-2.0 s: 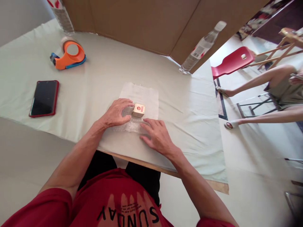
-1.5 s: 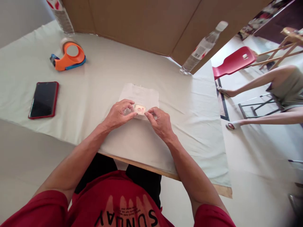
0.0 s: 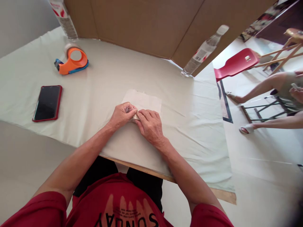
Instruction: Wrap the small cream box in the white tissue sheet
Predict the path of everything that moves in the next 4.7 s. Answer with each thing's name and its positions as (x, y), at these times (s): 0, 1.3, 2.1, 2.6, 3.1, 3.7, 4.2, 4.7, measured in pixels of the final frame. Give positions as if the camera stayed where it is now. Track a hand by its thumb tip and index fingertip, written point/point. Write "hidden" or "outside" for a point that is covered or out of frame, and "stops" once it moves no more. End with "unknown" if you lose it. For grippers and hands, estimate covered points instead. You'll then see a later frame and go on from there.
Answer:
white translucent tissue sheet: (142, 106) (141, 106) (146, 106) (147, 107) (148, 108) (149, 109) (150, 112) (143, 110)
left hand: (137, 110)/(132, 113) (128, 113)/(119, 112) (128, 114)/(127, 112) (134, 110)/(132, 109) (135, 115)/(138, 113) (137, 116)/(140, 115) (137, 117)/(140, 119) (137, 120)/(138, 115)
right hand: (137, 119)/(135, 114) (137, 117)/(134, 115) (136, 117)/(134, 114) (136, 117)/(134, 113) (137, 121)/(137, 119) (155, 116)/(154, 115) (155, 120)/(161, 112) (152, 115)/(159, 107)

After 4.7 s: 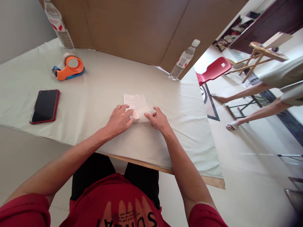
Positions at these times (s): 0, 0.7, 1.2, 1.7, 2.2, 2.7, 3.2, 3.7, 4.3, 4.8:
white translucent tissue sheet: (137, 109) (137, 108) (138, 108) (137, 106) (135, 105) (133, 105) (134, 104) (136, 106) stops
left hand: (132, 118)/(133, 114) (132, 118)/(132, 117) (133, 117)/(134, 117) (132, 118)/(135, 119) (133, 117)/(136, 118) (132, 116)/(132, 115) (133, 115)/(132, 116) (135, 115)/(135, 116) (135, 116)/(140, 114) (135, 116)/(139, 114)
right hand: (145, 113)/(151, 107) (142, 112)/(146, 105) (141, 112)/(145, 102) (138, 108)/(143, 102) (137, 116)/(140, 104) (136, 118)/(136, 103) (141, 117)/(135, 103) (140, 104)/(141, 103) (137, 101)/(140, 103) (136, 98)/(137, 99)

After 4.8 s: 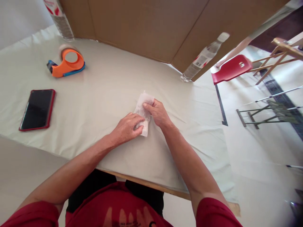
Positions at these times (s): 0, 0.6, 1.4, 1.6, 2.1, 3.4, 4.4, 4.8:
white translucent tissue sheet: (143, 113) (145, 115) (141, 128) (140, 130) (139, 130) (141, 123) stops
left hand: (140, 125)/(145, 123) (139, 124)/(138, 119) (140, 128)/(138, 124) (136, 127)/(137, 125) (138, 132)/(138, 124) (141, 132)/(144, 117) (141, 132)/(144, 121) (141, 130)/(143, 122)
right hand: (143, 104)/(144, 104) (143, 109)/(145, 109) (143, 131)/(139, 128) (142, 132)/(138, 130) (140, 138)/(138, 128) (140, 130)/(144, 119) (145, 127)/(150, 112) (141, 129)/(145, 113)

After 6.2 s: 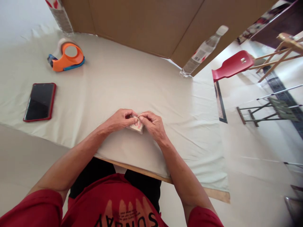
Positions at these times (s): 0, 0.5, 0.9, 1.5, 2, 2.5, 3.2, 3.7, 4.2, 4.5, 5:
small cream box with red logo: (137, 125) (134, 124) (133, 122) (135, 123) (134, 124) (136, 123) (137, 120) (137, 120) (136, 120) (136, 118) (138, 118)
white translucent tissue sheet: (137, 124) (134, 124) (133, 122) (134, 123) (133, 124) (135, 123) (136, 121) (136, 121) (136, 120) (137, 118) (138, 116)
left hand: (137, 121)/(138, 121) (136, 119)/(136, 119) (133, 118)/(136, 117) (134, 119)/(136, 118) (134, 119)/(136, 118) (133, 119)/(135, 118) (132, 115)/(135, 112) (132, 114)/(134, 111) (136, 128)/(139, 108) (135, 125)/(139, 106) (135, 124)/(140, 102)
right hand: (140, 117)/(138, 119) (135, 126)/(134, 118) (135, 125)/(133, 120) (136, 127)/(139, 114) (134, 128)/(134, 120) (135, 130)/(140, 109) (138, 127)/(140, 111) (143, 121)/(142, 114) (140, 118)/(137, 116) (137, 114)/(137, 118) (142, 106)/(142, 109)

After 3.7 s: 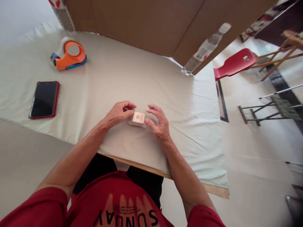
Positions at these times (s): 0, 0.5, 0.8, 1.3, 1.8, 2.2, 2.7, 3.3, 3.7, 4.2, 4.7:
small cream box with red logo: (138, 118) (138, 117) (138, 116) (140, 116) (139, 124) (135, 129) (137, 126) (137, 123) (139, 118) stops
white translucent tissue sheet: (138, 119) (138, 118) (138, 116) (139, 114) (140, 115) (137, 118) (142, 112) (139, 113) (141, 108) (140, 109) (140, 118)
left hand: (133, 112)/(135, 108) (138, 125)/(140, 106) (136, 123)/(141, 104) (137, 122)/(142, 100) (140, 113)/(140, 99) (135, 107)/(134, 110) (134, 104)/(132, 106) (135, 112)/(131, 110) (123, 99)/(121, 99) (132, 104)/(132, 100) (128, 115)/(135, 109)
right hand: (144, 119)/(144, 112) (142, 116)/(138, 114) (139, 112)/(138, 116) (144, 104)/(143, 107) (147, 91)/(147, 95) (151, 97)/(152, 101) (150, 107)/(149, 111) (148, 106)/(144, 107) (158, 102)/(159, 105) (156, 103)/(153, 102) (146, 126)/(145, 125)

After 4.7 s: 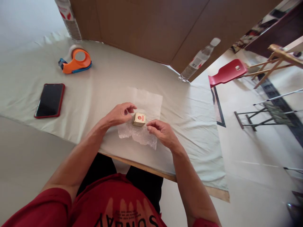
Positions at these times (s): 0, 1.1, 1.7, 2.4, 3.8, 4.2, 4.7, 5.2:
small cream box with red logo: (139, 120) (139, 120) (140, 117) (140, 113) (141, 115) (141, 114) (140, 117) (137, 118)
white translucent tissue sheet: (142, 118) (143, 117) (143, 117) (143, 117) (142, 106) stops
left hand: (130, 116)/(136, 111) (137, 132)/(142, 110) (136, 130)/(137, 110) (136, 130)/(137, 106) (137, 116)/(139, 108) (138, 112)/(135, 112) stops
right hand: (147, 128)/(145, 127) (145, 122)/(142, 111) (156, 115)/(157, 108) (143, 119)/(138, 107) (147, 118)/(145, 120) (144, 112)/(144, 113) (144, 114)/(145, 115) (138, 120)/(138, 118)

